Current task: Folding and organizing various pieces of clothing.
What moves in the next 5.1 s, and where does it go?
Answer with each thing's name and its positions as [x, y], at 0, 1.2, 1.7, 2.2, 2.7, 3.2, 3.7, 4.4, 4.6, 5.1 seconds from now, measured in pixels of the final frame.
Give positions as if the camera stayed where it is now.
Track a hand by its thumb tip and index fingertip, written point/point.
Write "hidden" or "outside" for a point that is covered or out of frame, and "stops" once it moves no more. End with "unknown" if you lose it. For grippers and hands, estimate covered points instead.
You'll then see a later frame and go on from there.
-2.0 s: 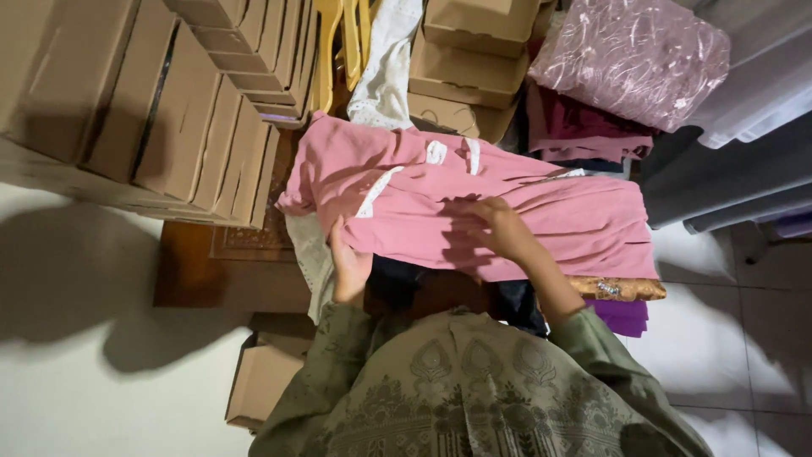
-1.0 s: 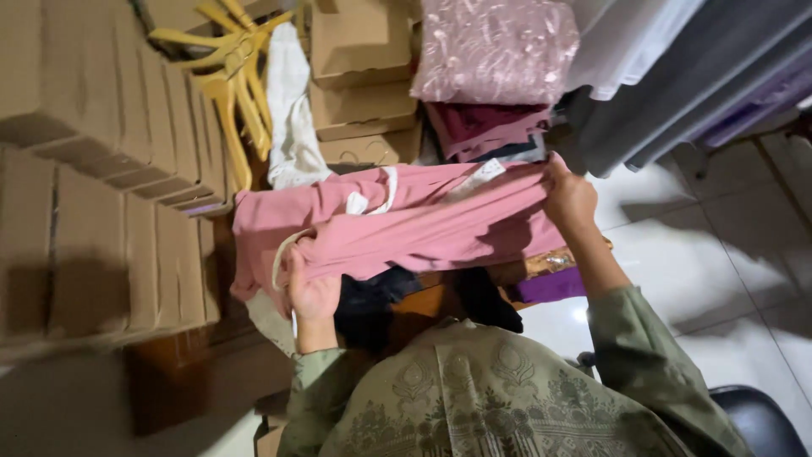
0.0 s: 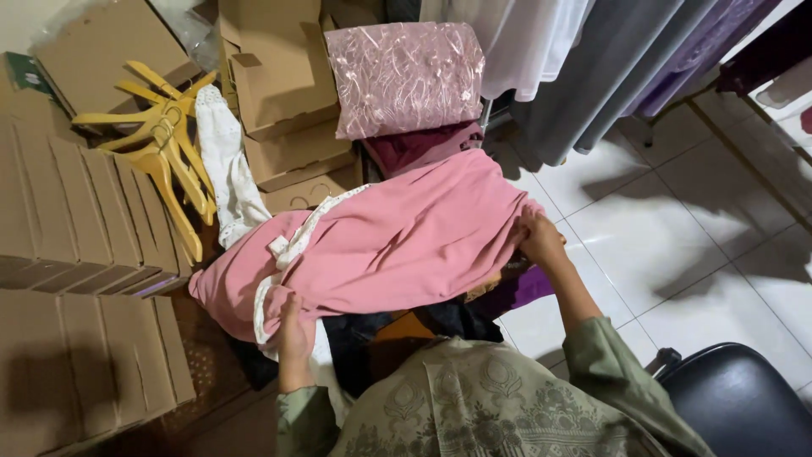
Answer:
pink dress with white lace sleeves: [374, 251] [438, 242] [377, 245] [371, 262] [386, 263] [372, 269] [372, 253] [360, 256] [358, 253] [360, 266]
left hand: [293, 296]/[298, 284] [281, 298]/[281, 269] [327, 305]/[314, 288] [312, 361]/[271, 366] [270, 417]/[267, 391] [244, 364]/[257, 289] [330, 349]/[321, 333] [258, 345]/[232, 342] [260, 319]/[230, 312] [269, 400]/[269, 392]
right hand: [524, 225]/[520, 218] [701, 177]/[692, 181] [461, 246]/[462, 224] [523, 260]/[523, 259] [481, 264]/[467, 250] [404, 248]/[377, 214] [299, 238]/[289, 249] [309, 320]/[288, 302] [304, 303]/[285, 287] [291, 236]/[289, 226]

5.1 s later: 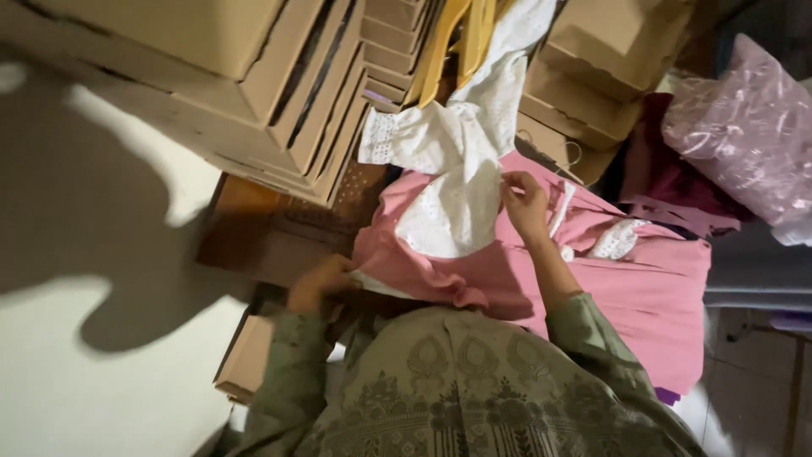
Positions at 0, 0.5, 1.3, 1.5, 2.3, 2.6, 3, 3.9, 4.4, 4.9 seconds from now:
pink dress with white lace sleeves: [527, 260] [525, 260] [532, 271] [533, 281] [551, 278] [552, 274] [554, 277] [534, 260] [533, 269] [549, 261]
left hand: [360, 284]/[358, 276] [384, 275]/[374, 262] [360, 273]/[352, 275] [360, 277]/[352, 280] [426, 271]/[426, 261] [414, 288]/[417, 279] [390, 229]/[370, 221] [431, 212]/[428, 190] [532, 203]/[547, 185] [539, 194]/[540, 189]
right hand: [497, 186]/[501, 177] [480, 163]/[482, 172] [576, 187]/[543, 175] [609, 183]/[574, 161] [673, 222]/[677, 211] [683, 290]/[697, 277] [568, 304]/[578, 282] [572, 238]/[573, 227] [571, 228]/[573, 224] [604, 246]/[620, 238]

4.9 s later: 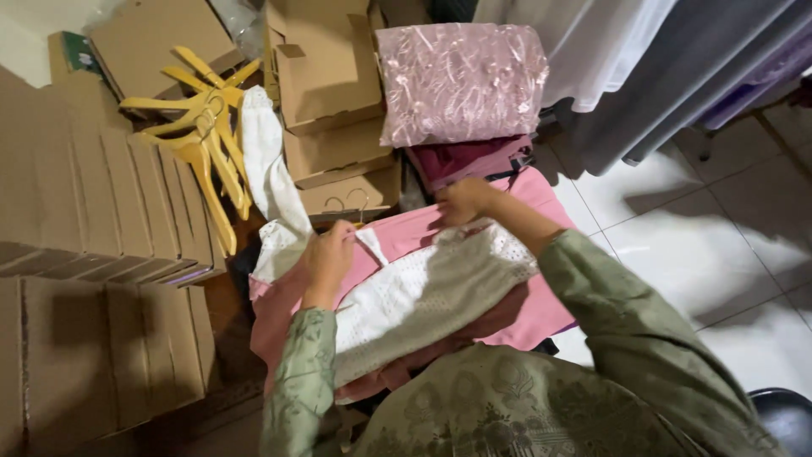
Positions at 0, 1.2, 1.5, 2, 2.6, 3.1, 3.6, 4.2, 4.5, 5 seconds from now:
pink dress with white lace sleeves: [409, 277] [441, 291] [450, 291] [424, 293] [407, 276] [394, 294] [393, 304] [404, 302] [417, 301] [423, 305]
left hand: [354, 237]/[351, 232] [332, 279]/[330, 279] [347, 323]/[346, 318] [357, 334]/[358, 316] [261, 384]/[255, 371] [264, 330]/[236, 312] [244, 362]/[238, 360] [246, 372]/[249, 363] [255, 361]/[245, 349] [464, 280]/[461, 258]
right hand: [436, 230]/[448, 208] [632, 183]/[630, 180] [644, 260]/[638, 260] [458, 276]/[452, 265] [281, 217]/[293, 215] [343, 355]/[315, 345] [380, 359]/[343, 352] [511, 258]/[497, 232] [509, 243]/[512, 223] [526, 294]/[515, 263]

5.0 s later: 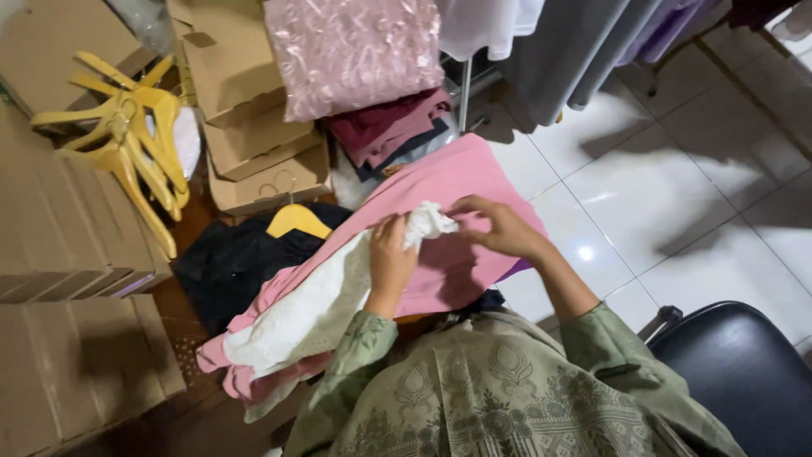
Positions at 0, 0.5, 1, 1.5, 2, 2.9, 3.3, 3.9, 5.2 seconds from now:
pink dress with white lace sleeves: [368, 267] [393, 260] [405, 266] [422, 260] [393, 256] [392, 261] [389, 263] [389, 269] [377, 245]
left hand: [410, 236]/[402, 215] [473, 273]/[466, 249] [461, 260]/[457, 252] [422, 241]/[413, 215] [412, 284]/[407, 259] [392, 275]/[377, 244] [412, 286]/[399, 259] [352, 284]/[341, 291] [270, 328]/[245, 343]
right hand: [464, 241]/[450, 212] [534, 241]/[529, 229] [557, 218]/[552, 208] [578, 156]/[576, 149] [451, 267]/[437, 241] [489, 242]/[466, 233] [469, 199]/[472, 198] [409, 197]/[409, 179] [373, 273]/[360, 247]

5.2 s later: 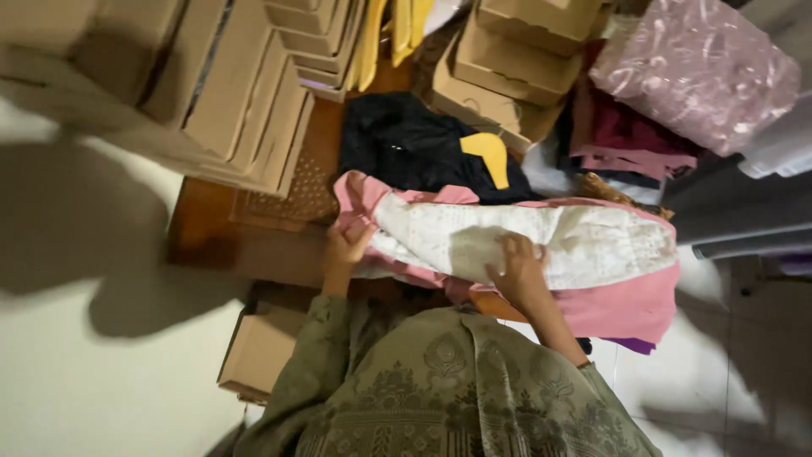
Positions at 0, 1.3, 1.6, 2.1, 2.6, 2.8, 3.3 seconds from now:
pink dress with white lace sleeves: [514, 251] [613, 287] [595, 292] [579, 287] [631, 295] [610, 305] [579, 283]
black garment on a yellow hanger: [419, 150] [547, 235] [543, 249] [512, 241] outside stops
left hand: [372, 230]/[339, 221] [632, 241]/[634, 201] [599, 241]/[597, 217] [458, 219]/[435, 188] [588, 251]/[599, 216] [579, 283]/[588, 246] [551, 240]/[541, 219]
right hand: [491, 268]/[502, 241] [525, 307]/[551, 262] [558, 288]/[549, 275] [586, 296]/[573, 288] [697, 315]/[686, 294] [691, 332]/[679, 310] [640, 291]/[633, 268]

